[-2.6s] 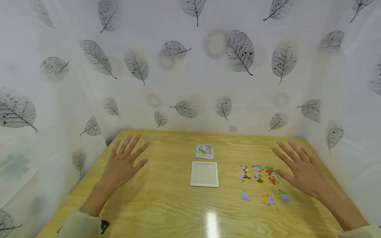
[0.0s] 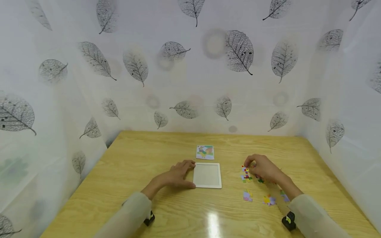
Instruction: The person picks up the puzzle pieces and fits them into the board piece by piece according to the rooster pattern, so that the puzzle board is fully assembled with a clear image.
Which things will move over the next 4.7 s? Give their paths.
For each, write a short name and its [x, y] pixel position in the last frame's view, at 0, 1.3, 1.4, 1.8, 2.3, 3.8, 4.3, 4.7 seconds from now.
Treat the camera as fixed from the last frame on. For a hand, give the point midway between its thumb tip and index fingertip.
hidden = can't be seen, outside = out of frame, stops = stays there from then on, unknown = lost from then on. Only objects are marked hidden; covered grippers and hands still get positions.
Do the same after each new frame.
purple, red and yellow puzzle piece: [245, 169] [214, 169] [212, 170] [206, 171] [202, 171] stops
right hand: [247, 169] [216, 169] [214, 170] [208, 172] [205, 171] [239, 162] [254, 164] [257, 168]

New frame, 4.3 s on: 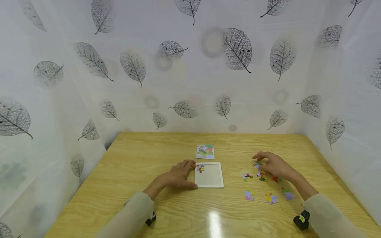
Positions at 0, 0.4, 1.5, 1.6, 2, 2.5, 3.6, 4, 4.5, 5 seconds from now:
light blue and green puzzle piece: [258, 166] [258, 166] [246, 166] [243, 166] [230, 167] [218, 167] [207, 168] stops
right hand: [255, 163] [258, 167] [246, 167] [243, 167] [231, 167] [219, 167] [209, 168] [208, 169] [214, 165] [237, 159]

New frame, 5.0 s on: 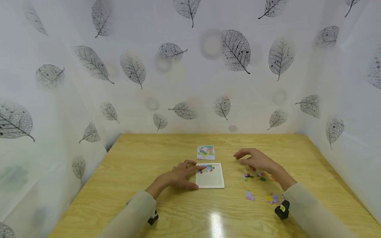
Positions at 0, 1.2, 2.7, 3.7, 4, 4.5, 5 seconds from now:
green and red puzzle piece: hidden [272, 168] [269, 166] [230, 167] [222, 167] [217, 169] [216, 169]
right hand: [237, 160] [271, 169] [266, 166] [230, 166] [222, 168] [217, 169] [217, 169]

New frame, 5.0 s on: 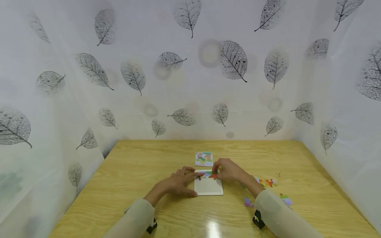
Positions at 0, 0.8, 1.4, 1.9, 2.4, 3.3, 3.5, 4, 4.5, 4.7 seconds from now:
green, maroon and blue puzzle piece: [246, 183] [246, 183] [246, 183] [246, 183] [245, 183] [219, 177] [214, 179] [204, 181] [200, 182] [199, 182]
right hand: [215, 176] [216, 175] [229, 173] [244, 184] [245, 185] [219, 179] [214, 179] [206, 182] [201, 183] [200, 182]

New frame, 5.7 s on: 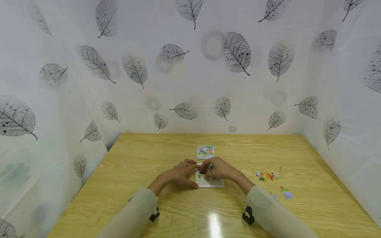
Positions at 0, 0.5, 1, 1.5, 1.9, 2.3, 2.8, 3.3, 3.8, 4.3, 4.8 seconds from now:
green, orange and lilac puzzle piece: [261, 176] [261, 176] [261, 176] [261, 176] [261, 176] [260, 176] [259, 176] [257, 176] [250, 173] [233, 169] [218, 172]
right hand: [203, 175] [208, 171] [227, 169] [246, 169] [255, 172] [259, 178] [257, 177] [257, 176] [251, 173] [233, 170] [220, 173]

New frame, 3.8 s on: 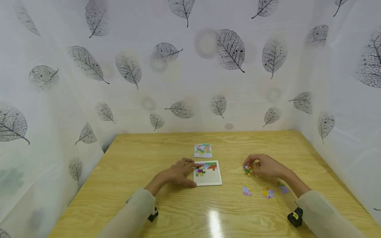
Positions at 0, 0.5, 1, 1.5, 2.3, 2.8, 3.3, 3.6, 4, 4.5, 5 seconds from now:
green, orange and lilac puzzle piece: [248, 170] [230, 166] [215, 170] [208, 173] stops
right hand: [248, 170] [230, 167] [217, 170] [209, 174] [208, 174] [209, 173] [223, 168] [235, 166] [248, 166] [265, 167] [269, 173]

